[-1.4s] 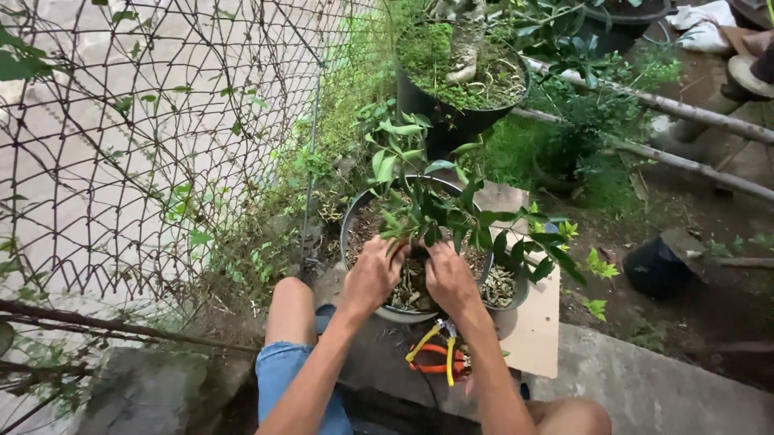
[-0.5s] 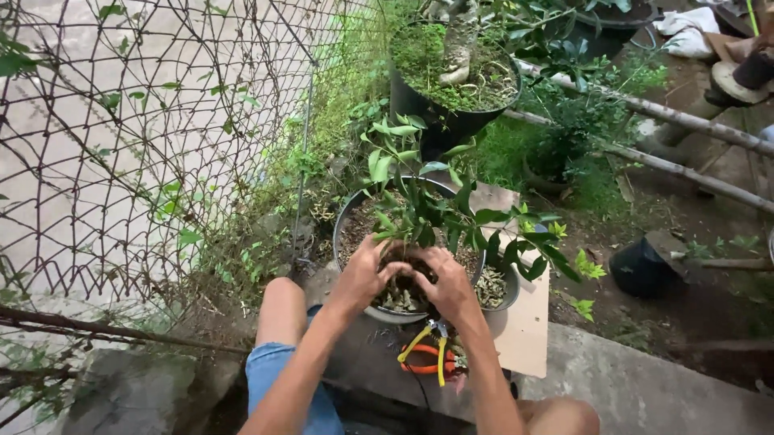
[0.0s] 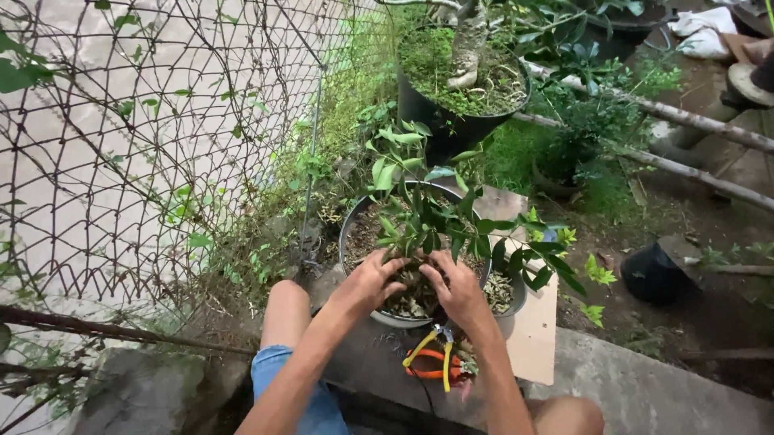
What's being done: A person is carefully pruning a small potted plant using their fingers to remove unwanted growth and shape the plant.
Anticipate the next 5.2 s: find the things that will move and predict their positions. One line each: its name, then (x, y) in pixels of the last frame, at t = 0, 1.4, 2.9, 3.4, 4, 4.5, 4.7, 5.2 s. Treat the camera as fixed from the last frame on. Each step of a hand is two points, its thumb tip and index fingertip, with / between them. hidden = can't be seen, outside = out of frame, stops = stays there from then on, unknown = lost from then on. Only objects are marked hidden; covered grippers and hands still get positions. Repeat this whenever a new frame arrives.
left hand: (405, 288)/(407, 259) (408, 265)/(404, 256) (400, 256)/(398, 251) (414, 263)/(414, 250) (407, 266)/(412, 246) (399, 267)/(401, 249) (405, 264)/(403, 249) (409, 267)/(404, 253)

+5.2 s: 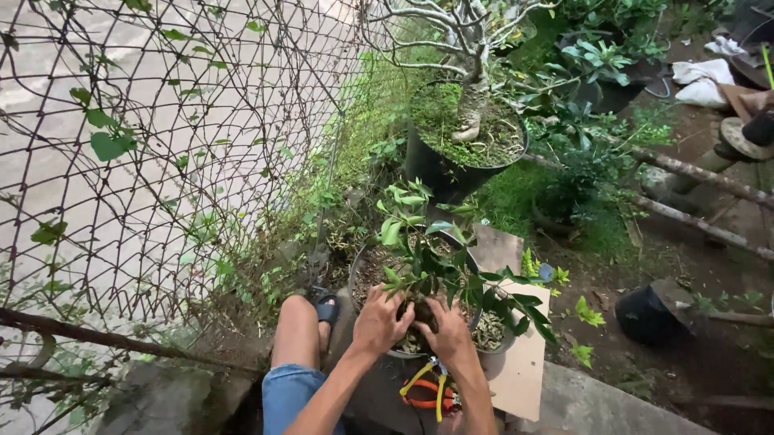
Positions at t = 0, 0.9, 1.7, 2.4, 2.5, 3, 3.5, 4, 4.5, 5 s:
right hand: (419, 327)/(428, 299) (428, 307)/(429, 295) (423, 309)/(426, 296) (426, 307)/(426, 296) (422, 309)/(425, 296) (420, 312)/(422, 298) (425, 310)/(425, 305) (419, 326)/(433, 297) (425, 309)/(428, 298) (425, 311)/(427, 300)

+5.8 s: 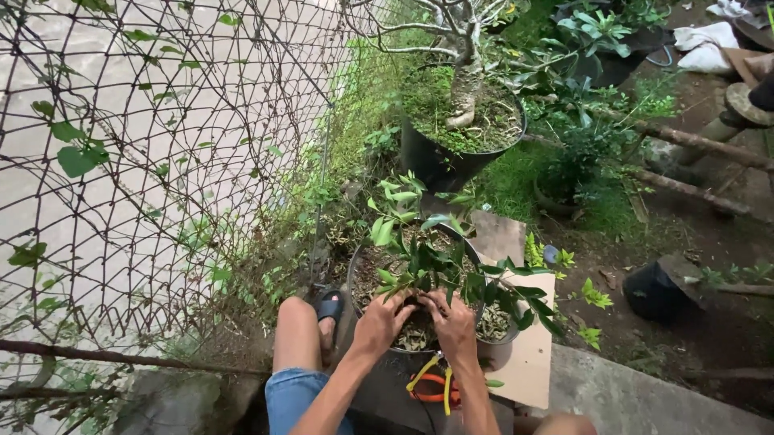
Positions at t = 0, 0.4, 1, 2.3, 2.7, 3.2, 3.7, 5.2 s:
left hand: (412, 309)/(408, 292) (413, 310)/(411, 293) (410, 312)/(405, 294) (406, 330)/(397, 290) (409, 310)/(408, 287) (411, 311)/(411, 294) (407, 307)/(408, 299) (414, 311)/(414, 297)
right hand: (428, 303)/(426, 293) (428, 300)/(424, 297) (426, 318)/(430, 299) (427, 329)/(433, 293) (426, 319)/(422, 300) (429, 317)/(432, 300) (433, 309)/(434, 302) (433, 310)/(426, 305)

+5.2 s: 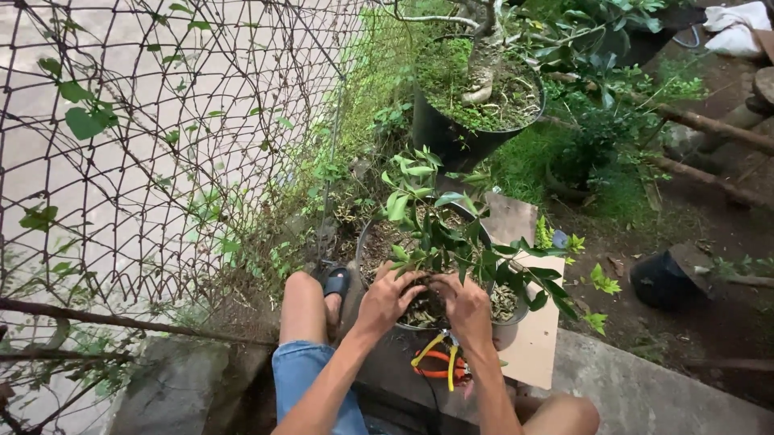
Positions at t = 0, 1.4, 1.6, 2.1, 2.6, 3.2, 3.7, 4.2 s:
left hand: (423, 289)/(423, 275) (414, 282)/(408, 274) (410, 289)/(406, 273) (385, 299)/(396, 277) (409, 299)/(408, 273) (399, 309)/(401, 282) (410, 300)/(405, 279) (415, 279)/(416, 259)
right hand: (443, 289)/(435, 283) (436, 289)/(439, 273) (427, 306)/(428, 280) (425, 304)/(423, 272) (428, 309)/(431, 271) (412, 308)/(427, 270) (429, 298)/(434, 275) (431, 297)/(440, 275)

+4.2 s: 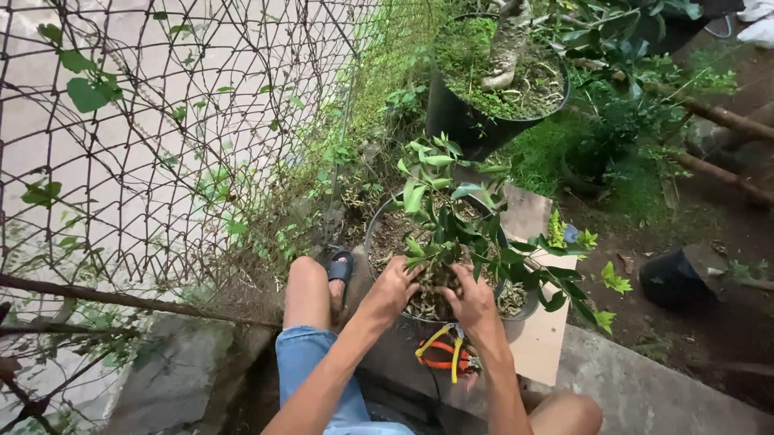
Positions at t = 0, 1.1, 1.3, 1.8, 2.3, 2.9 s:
left hand: (426, 273)/(428, 252) (398, 237)/(411, 233) (407, 283)/(413, 268) (423, 285)/(426, 261) (419, 291)/(419, 263) (430, 277)/(435, 264)

